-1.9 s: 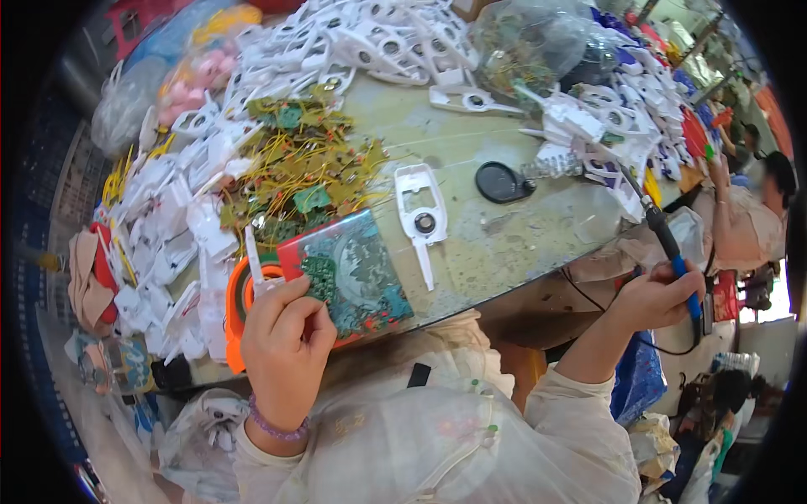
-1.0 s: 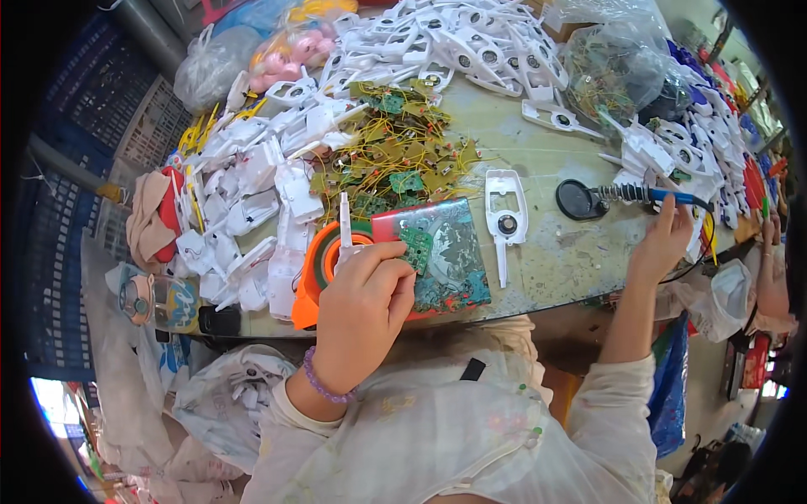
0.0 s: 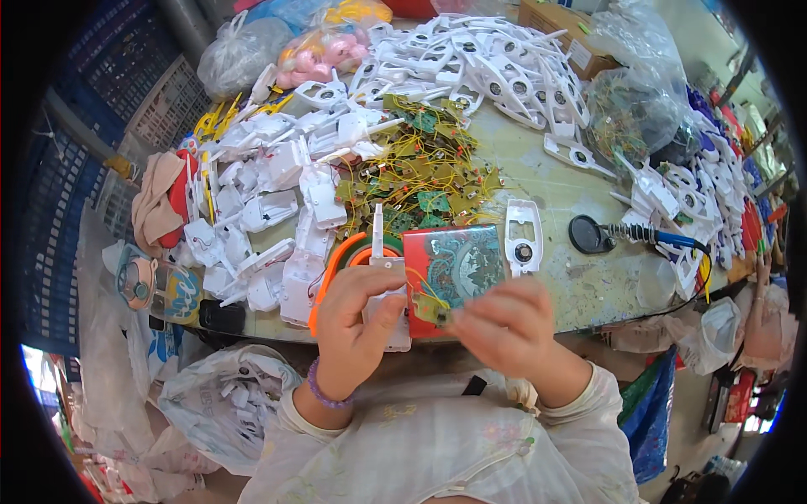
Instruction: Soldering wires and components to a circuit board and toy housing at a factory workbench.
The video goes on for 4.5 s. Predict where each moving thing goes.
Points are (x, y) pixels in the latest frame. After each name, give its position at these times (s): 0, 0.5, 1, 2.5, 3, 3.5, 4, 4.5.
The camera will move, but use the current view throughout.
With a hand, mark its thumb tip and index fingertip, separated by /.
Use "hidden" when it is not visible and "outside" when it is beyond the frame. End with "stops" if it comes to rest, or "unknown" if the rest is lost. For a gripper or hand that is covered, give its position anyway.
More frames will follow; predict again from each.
blue and black soldering iron: (649, 236) (649, 236) (649, 236) (649, 236) (649, 236) (663, 233) (615, 347) (547, 341)
green circuit board with yellow wires: (431, 309) (404, 340) (402, 351) hidden hidden hidden hidden hidden
white toy front shell with speaker: (523, 244) (523, 244) (523, 244) (453, 296) (461, 289) (458, 296) stops
left hand: (402, 298)/(401, 282) (389, 301)/(399, 290) (403, 323)/(410, 310) (427, 325)/(429, 315) (427, 332)/(427, 323) (428, 315)/(423, 309) (435, 307)/(429, 303) (440, 307)/(433, 307)
right hand: (455, 324)/(461, 318) (423, 366)/(420, 365) (433, 338)/(432, 318) (491, 307)/(484, 292) (469, 323)/(469, 313) (679, 224)/(674, 224) (653, 383)/(650, 354) (578, 376)/(581, 348)

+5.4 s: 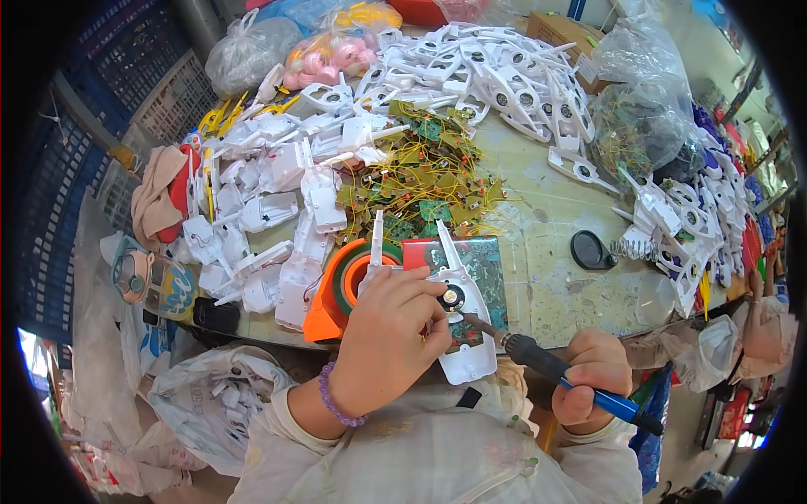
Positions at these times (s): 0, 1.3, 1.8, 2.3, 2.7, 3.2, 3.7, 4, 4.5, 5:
blue and black soldering iron: (542, 360) (536, 361) (546, 372) (557, 319) (552, 311) (537, 309) (520, 317) (500, 323) (517, 317) (545, 352)
white toy front shell with speaker: (459, 307) (459, 307) (459, 307) (459, 307) (459, 307) (459, 307) (453, 310) (441, 311) (450, 304) (450, 304)
left hand: (439, 322)/(431, 322) (439, 326)/(431, 326) (438, 324)/(430, 324) (433, 365)/(413, 318) (420, 368)/(401, 344) (415, 406)/(421, 388) (420, 385)/(436, 370) (425, 381)/(432, 372) (428, 319)/(426, 311) (429, 315)/(425, 312)
right hand: (568, 401)/(574, 369) (561, 408)/(568, 376) (572, 430)/(577, 395) (579, 358)/(589, 332) (577, 371)/(579, 334) (561, 364)/(569, 328) (548, 368)/(556, 331) (532, 373)/(540, 335) (543, 365)/(553, 335) (587, 393)/(584, 365)

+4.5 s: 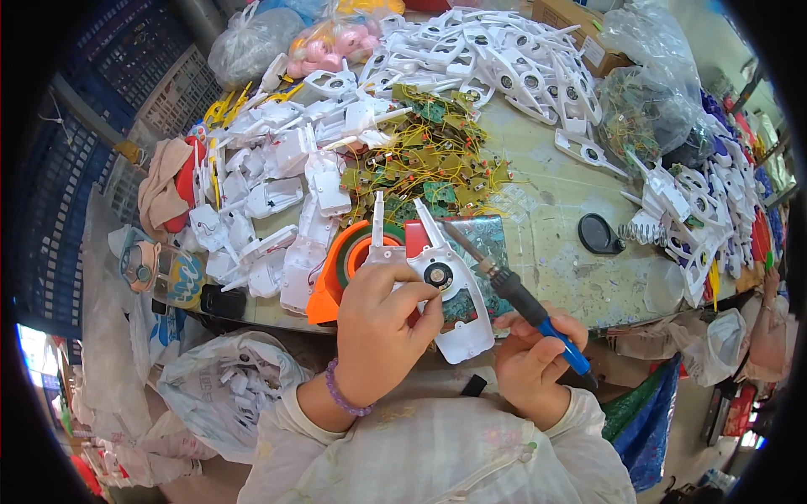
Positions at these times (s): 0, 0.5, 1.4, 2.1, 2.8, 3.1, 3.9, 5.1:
blue and black soldering iron: (521, 299) (549, 333) (535, 333) (531, 306) (558, 310) (664, 281) (669, 234) (661, 239)
right hand: (547, 349)/(558, 318) (591, 379)/(589, 350) (556, 362)/(566, 347) (555, 313)/(565, 311) (591, 320)/(595, 310) (690, 309)/(698, 298) (674, 231)/(671, 235) (463, 350)/(481, 338)

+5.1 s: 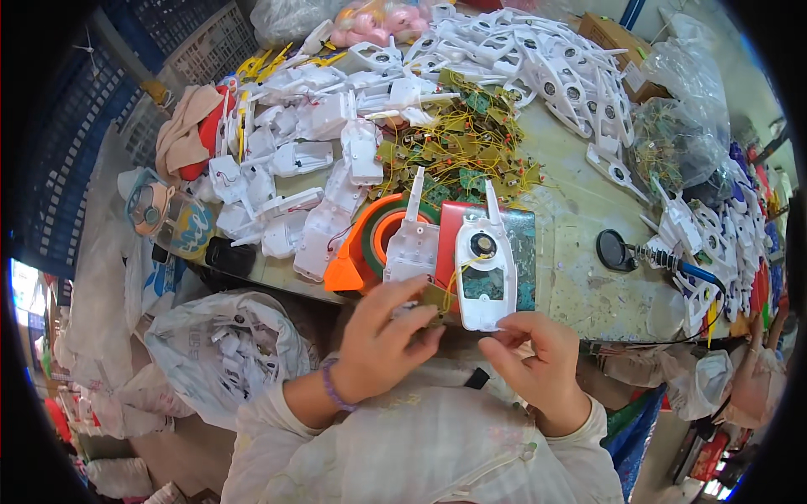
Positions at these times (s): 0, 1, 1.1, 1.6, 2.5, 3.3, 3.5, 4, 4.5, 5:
green circuit board with yellow wires: (434, 300) (413, 236) hidden hidden hidden hidden hidden hidden hidden hidden
white toy front shell with speaker: (484, 258) (425, 258) (417, 248) (421, 237) (199, 332) hidden hidden hidden hidden hidden
white toy back shell: (411, 249) (411, 249) (411, 249) (394, 248) (213, 334) hidden hidden hidden hidden hidden
white toy back shell: (227, 178) (227, 178) (227, 178) (227, 178) (227, 178) (219, 160) (217, 156) (211, 144) (360, 220) (397, 250)
left hand: (431, 329)/(428, 307) (401, 263)/(409, 243) (402, 264)/(406, 242) (418, 189)/(408, 205) (197, 282)/(205, 291) (223, 180)/(229, 174) (226, 177)/(226, 178) (183, 115)/(191, 108) (344, 152)/(354, 159) (444, 282)/(448, 272)
right hand: (482, 339)/(500, 329) (425, 332)/(437, 329) (422, 320)/(419, 310) (411, 341)/(396, 310) (471, 364)/(466, 357) (556, 337)/(594, 334) (557, 333)/(591, 325) (546, 319)/(581, 308) (585, 193)/(590, 181) (562, 120)/(565, 116)

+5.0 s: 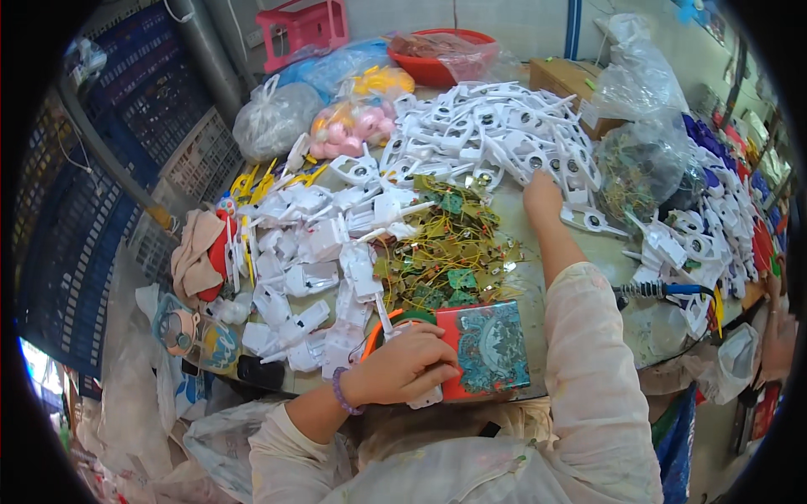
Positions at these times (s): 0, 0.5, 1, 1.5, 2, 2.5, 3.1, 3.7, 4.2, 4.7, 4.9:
white toy front shell with speaker: hidden (527, 212) (550, 266) (531, 294) stops
green circuit board with yellow wires: hidden hidden hidden (439, 221) (465, 317) (469, 340) (483, 349) (474, 348) (471, 332) stops
left hand: (449, 373)/(451, 364) (414, 227)/(414, 212) (415, 176)/(406, 174) (430, 214)/(427, 211) (448, 322)/(445, 311) (444, 371)/(458, 367) (460, 360)/(453, 334) (462, 352)/(462, 332) (454, 340)/(434, 314) (468, 355)/(462, 319) (452, 351)/(449, 329)
right hand: (531, 184)/(533, 179) (526, 235)/(527, 227) (559, 229)/(557, 219) (498, 262)/(501, 224) (482, 313)/(479, 281) (484, 387)/(496, 355) (492, 379)/(511, 331) (502, 373)/(504, 340) (483, 363)/(490, 323) (495, 355)/(488, 324) (502, 361)/(498, 311)

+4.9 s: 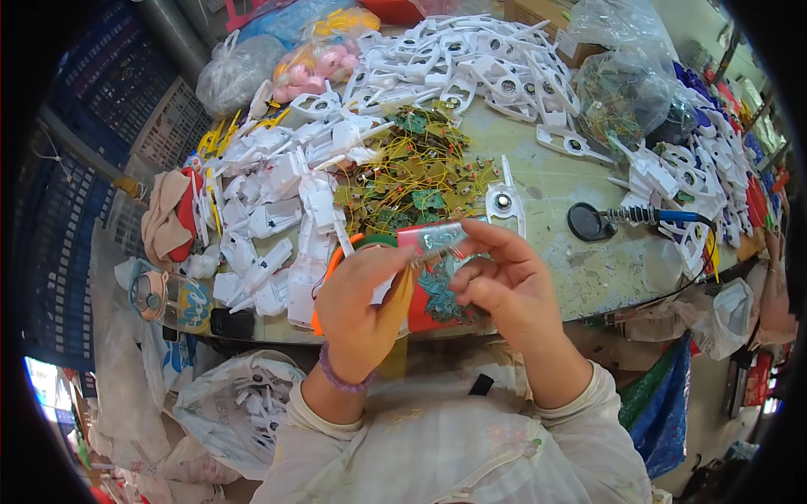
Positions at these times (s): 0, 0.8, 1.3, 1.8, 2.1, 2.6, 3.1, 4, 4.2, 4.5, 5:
green circuit board with yellow wires: (431, 256) (451, 263) (456, 271) (449, 262) (439, 267) (433, 268) (436, 268) (435, 271) (438, 270) (442, 267) (429, 271)
left hand: (410, 274)/(402, 246) (426, 302)/(405, 264) (413, 308)/(412, 246) (365, 248)/(372, 219) (385, 314)/(392, 287) (405, 303)/(411, 285) (384, 314)/(393, 299) (417, 304)/(417, 294) (419, 302)/(419, 291) (417, 301)/(418, 290) (407, 300)/(409, 295)
right hand: (468, 283)/(463, 226) (470, 284)/(461, 237) (483, 290)/(469, 239) (469, 269)/(461, 246) (465, 265)/(455, 247) (434, 299)/(430, 285) (444, 320)/(448, 315) (446, 322)/(456, 293) (451, 314)/(457, 290) (468, 308)/(474, 283) (677, 203)/(681, 204)

